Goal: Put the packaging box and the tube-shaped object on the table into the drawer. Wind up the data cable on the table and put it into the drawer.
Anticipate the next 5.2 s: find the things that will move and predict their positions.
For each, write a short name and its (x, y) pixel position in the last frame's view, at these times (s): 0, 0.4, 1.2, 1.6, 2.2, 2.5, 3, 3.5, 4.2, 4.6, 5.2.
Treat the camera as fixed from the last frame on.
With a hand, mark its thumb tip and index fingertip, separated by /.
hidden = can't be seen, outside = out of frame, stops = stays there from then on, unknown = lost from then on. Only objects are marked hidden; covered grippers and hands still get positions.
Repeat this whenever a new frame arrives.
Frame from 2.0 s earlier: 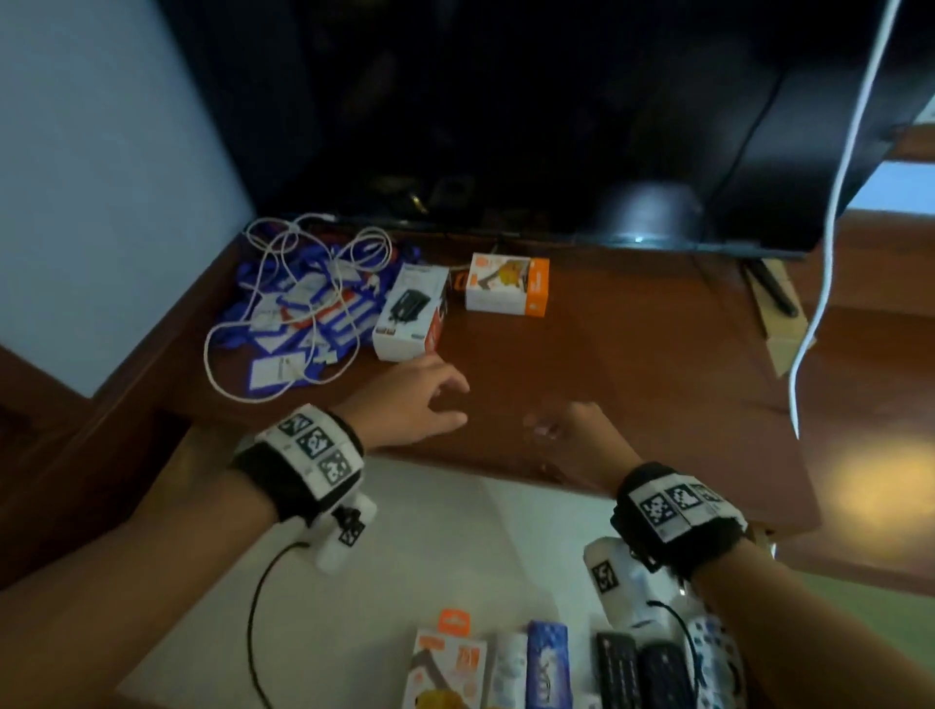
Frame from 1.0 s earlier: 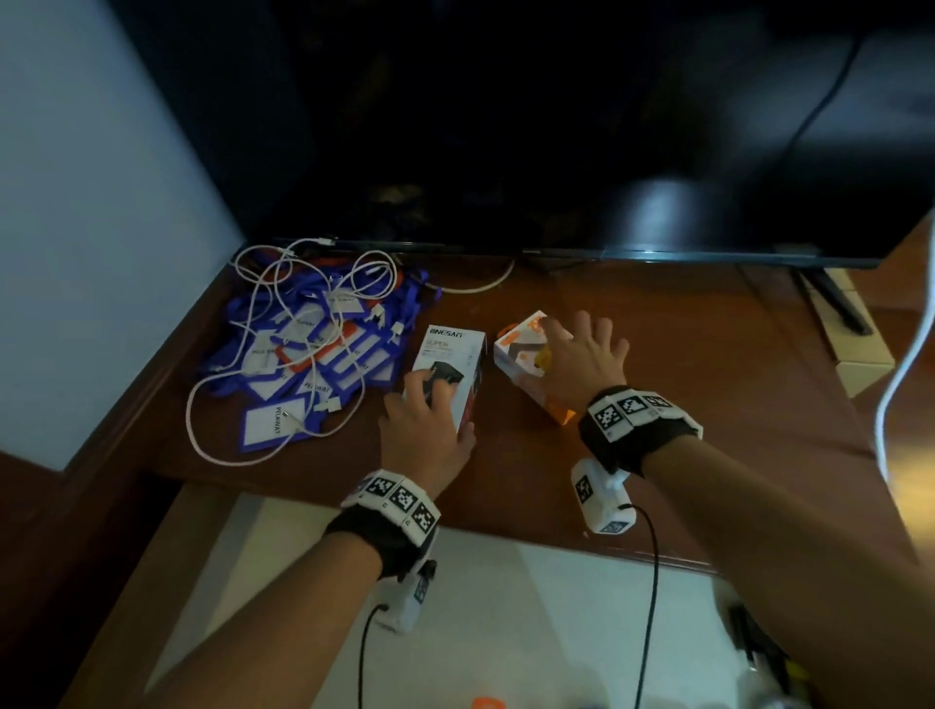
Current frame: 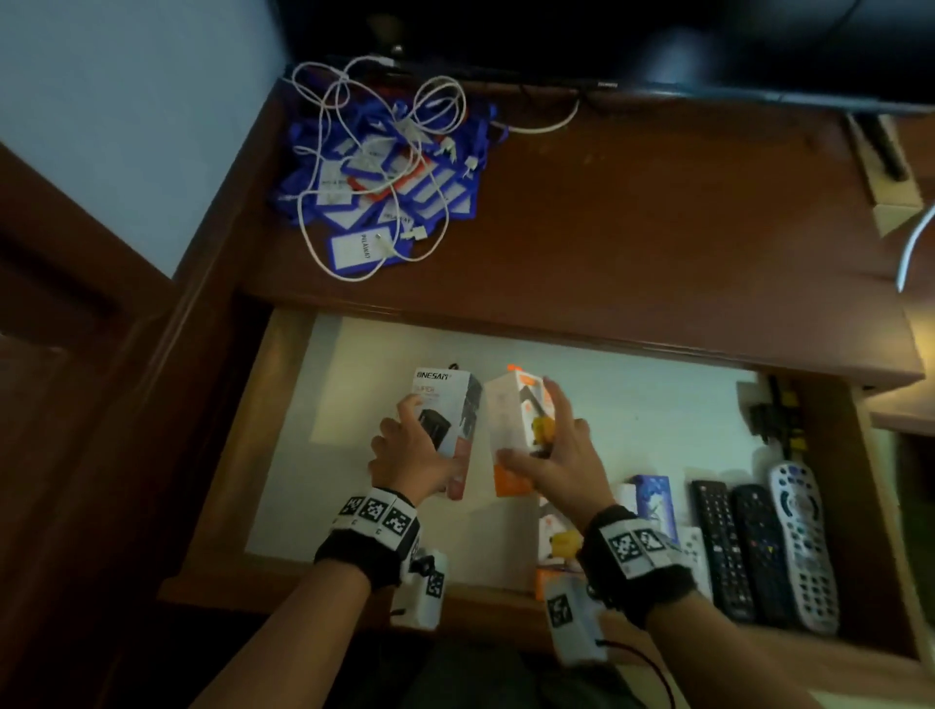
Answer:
white box with black charger picture: (444, 422) (411, 437) (426, 446) (437, 461) (446, 516) (430, 516) (436, 519) (436, 519) hidden hidden hidden
orange and white charger box: (520, 428) (470, 441) (501, 500) (505, 542) (501, 543) (501, 543) (501, 543) (501, 543) hidden hidden hidden
white data cable: (317, 190) (317, 190) (317, 190) (317, 190) (317, 190) (317, 190) (317, 190) (317, 190) outside outside outside
left hand: (468, 451)/(417, 401) (435, 493)/(400, 415) (451, 498)/(405, 419) (472, 507)/(412, 424) (457, 555)/(433, 441) (428, 520)/(420, 445) (419, 505)/(418, 419) (325, 228)/(319, 224) outside outside outside
right hand: (496, 451)/(545, 376) (452, 463)/(501, 405) (476, 464)/(490, 436) (487, 488)/(506, 478) (467, 493)/(454, 448) (494, 477)/(496, 453) (488, 456)/(498, 446) (463, 375)/(502, 304) (378, 21)/outside outside outside

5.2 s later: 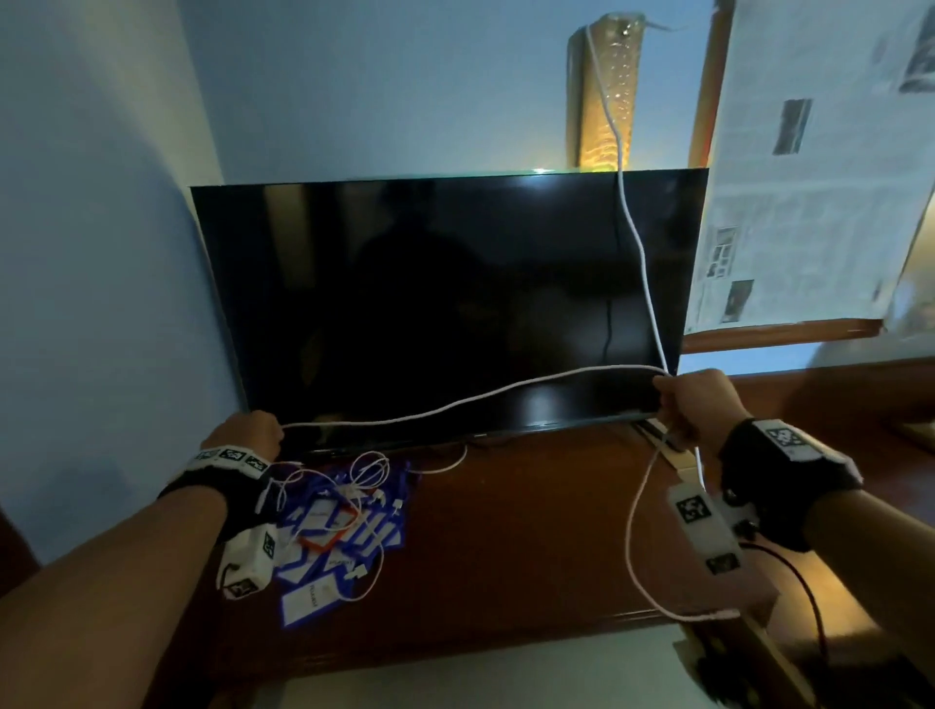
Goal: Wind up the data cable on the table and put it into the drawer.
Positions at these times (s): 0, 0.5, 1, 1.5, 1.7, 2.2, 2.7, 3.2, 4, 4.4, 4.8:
white data cable: (511, 386) (457, 449) (509, 376) (511, 364) (485, 369) (461, 409) (457, 430) (469, 437) (417, 371) (433, 450) (479, 442)
left hand: (271, 436)/(277, 444) (424, 334)/(429, 358) (460, 370)/(457, 401) (368, 300)/(376, 342) (347, 313)/(368, 337) (436, 368)/(460, 398) (441, 378)/(456, 421) (457, 393)/(445, 439) (377, 340)/(376, 371) (431, 360)/(459, 392) (463, 397)/(487, 437)
right hand: (653, 385)/(663, 405) (548, 376)/(549, 346) (538, 390)/(553, 393) (597, 401)/(616, 402) (564, 416)/(574, 424) (481, 395)/(483, 409) (495, 395)/(488, 400) (495, 387)/(474, 427) (523, 453)/(535, 468) (457, 474)/(471, 503) (496, 395)/(500, 430)

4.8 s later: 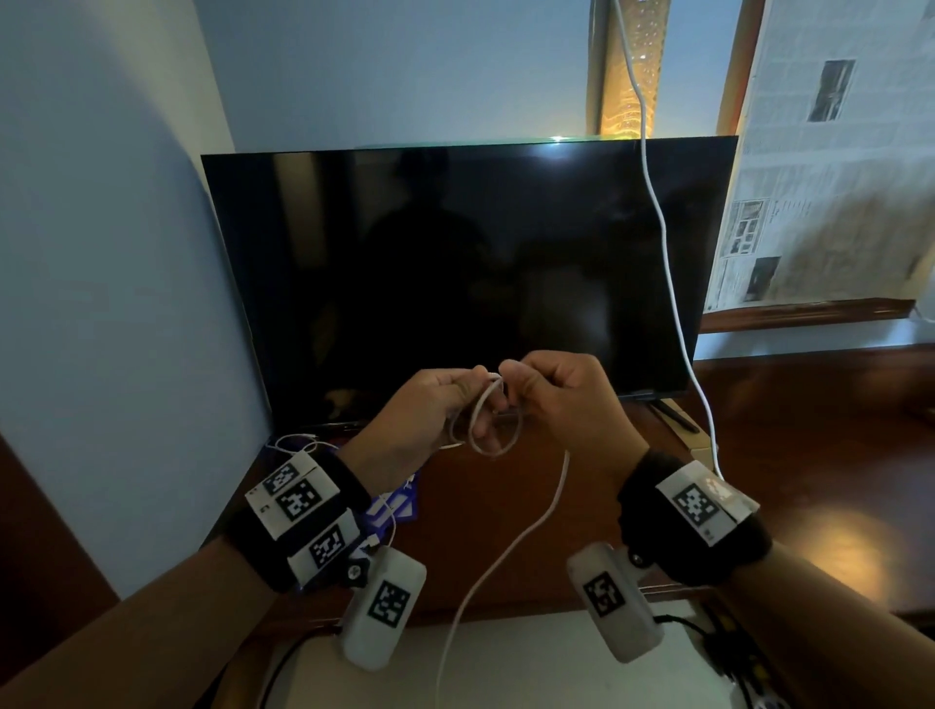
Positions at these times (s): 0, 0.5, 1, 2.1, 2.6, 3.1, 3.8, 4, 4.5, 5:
white data cable: (492, 415) (478, 415) (478, 422) (486, 396) (378, 348) (380, 345) (465, 410) (472, 417) (461, 423) (464, 417)
left hand: (477, 368)/(501, 409) (474, 354)/(481, 413) (478, 352)/(465, 400) (469, 336)/(458, 386) (336, 317)/(338, 335) (346, 317)/(366, 326) (457, 382)/(474, 414) (457, 384)/(477, 418) (447, 375)/(437, 418) (436, 372)/(433, 423)
right hand: (511, 366)/(514, 402) (498, 379)/(489, 407) (484, 369)/(482, 402) (502, 376)/(484, 391) (552, 431)/(568, 435) (500, 468)/(507, 483) (513, 378)/(507, 411) (534, 361)/(520, 393) (480, 398)/(467, 424) (479, 385)/(477, 422)

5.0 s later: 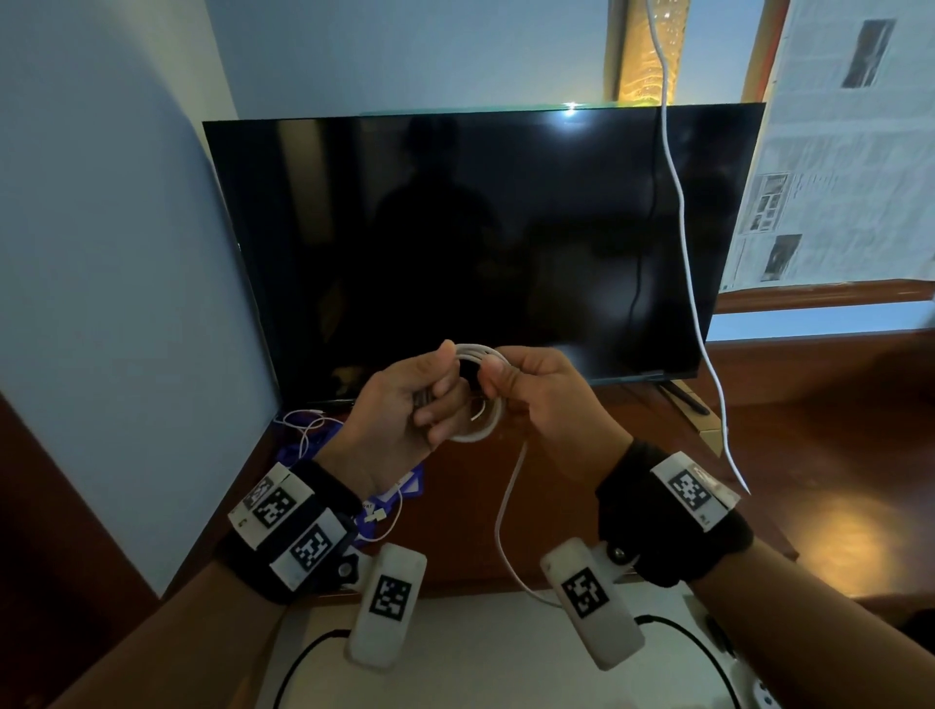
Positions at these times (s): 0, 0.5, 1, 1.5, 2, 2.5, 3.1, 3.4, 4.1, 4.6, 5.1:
white data cable: (473, 392) (448, 405) (407, 420) (392, 393) (451, 385) (452, 453) (475, 450) (466, 450) (495, 430) (475, 449) (488, 467)
left hand: (445, 346)/(441, 398) (428, 359)/(427, 401) (401, 387)/(404, 417) (367, 353)/(384, 373) (442, 362)/(460, 395) (472, 399)/(478, 438) (484, 395)/(484, 433) (481, 394)/(476, 428) (486, 417)/(485, 391) (464, 437)/(474, 430) (485, 448)/(493, 448)
right hand: (489, 360)/(487, 397) (494, 383)/(496, 389) (503, 394)/(510, 393) (505, 410)/(518, 412) (449, 435)/(446, 444) (477, 437)/(486, 400) (480, 437)/(485, 440) (477, 438)/(484, 437) (507, 398)/(506, 420) (514, 429)/(512, 425) (508, 436)/(503, 436)

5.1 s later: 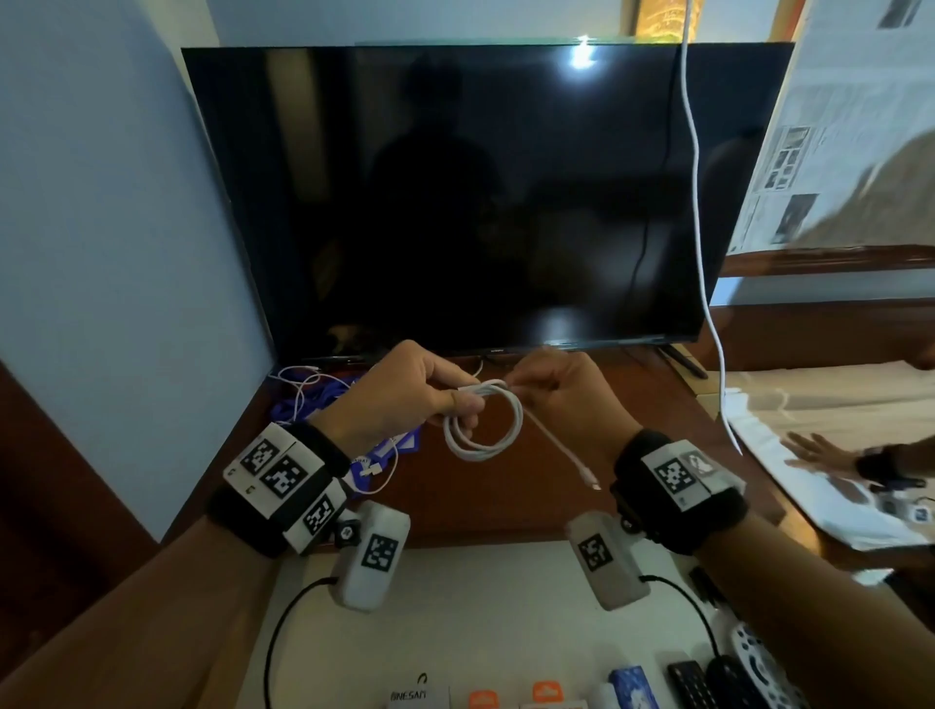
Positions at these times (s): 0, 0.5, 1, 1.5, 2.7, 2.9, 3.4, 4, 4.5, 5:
white data cable: (484, 420) (478, 379) (492, 388) (498, 371) (464, 379) (480, 379) (501, 388) (494, 395) (500, 385) (503, 394)
left hand: (480, 399)/(489, 399) (471, 362)/(478, 344) (483, 374)/(486, 360) (485, 354)/(484, 338) (457, 360)/(450, 341) (466, 361)/(460, 344) (483, 372)/(476, 366) (476, 382)/(472, 378) (470, 375)/(482, 377) (473, 386)/(481, 378)
right hand: (505, 389)/(500, 389) (501, 365)/(489, 372) (501, 380)/(488, 387) (509, 377)/(502, 365) (529, 393)/(523, 409) (522, 410)/(516, 421) (514, 387)/(505, 401) (513, 400)/(491, 409) (521, 392)/(507, 395) (525, 390)/(509, 394)

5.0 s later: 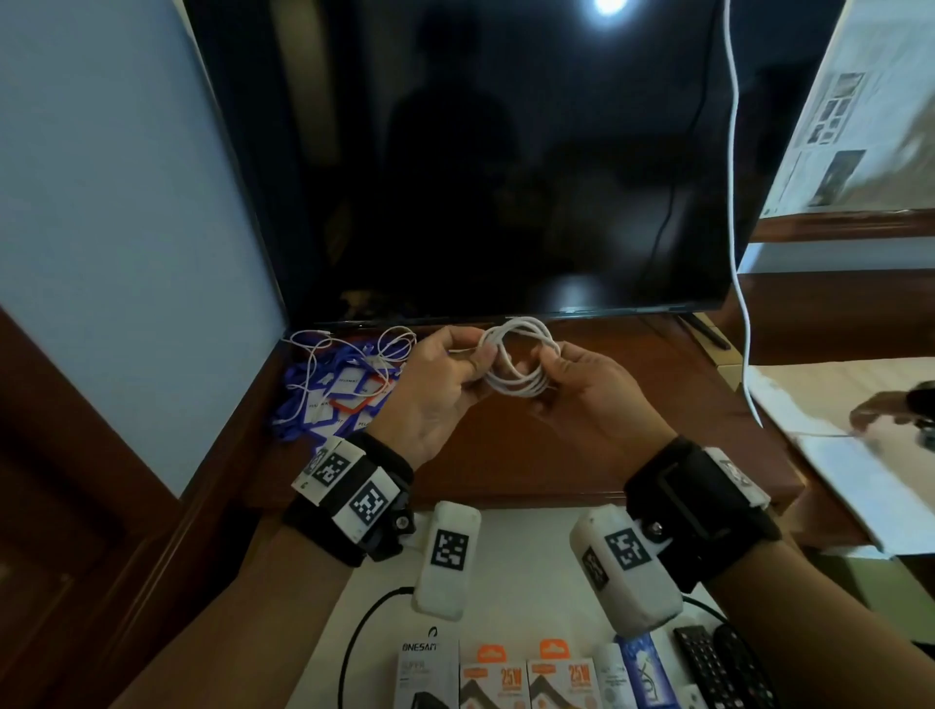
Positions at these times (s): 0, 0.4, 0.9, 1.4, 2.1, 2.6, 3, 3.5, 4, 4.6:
white data cable: (519, 357) (520, 366) (525, 365) (540, 363) (511, 412) (475, 446) (387, 487) (290, 682) hidden hidden
thin tangled white cable: (370, 360) (370, 360) (370, 360) (370, 360) (370, 360) (370, 360) (370, 360) (370, 360) (370, 360) (363, 385)
left hand: (487, 348)/(496, 341) (494, 360)/(500, 359) (470, 317)/(510, 352) (484, 356)/(510, 369) (490, 416)/(516, 406) (469, 433)/(475, 440) (383, 478)/(385, 472) (289, 663)/(293, 653) (244, 707)/outside outside
right hand: (541, 353)/(525, 357) (539, 353)/(519, 357) (544, 361)/(532, 359) (566, 355)/(558, 355) (528, 402)/(508, 415) (488, 434)/(482, 454) (418, 482)/(411, 498) (335, 461)/(329, 463) (276, 407)/(280, 407) (311, 413)/(310, 393)

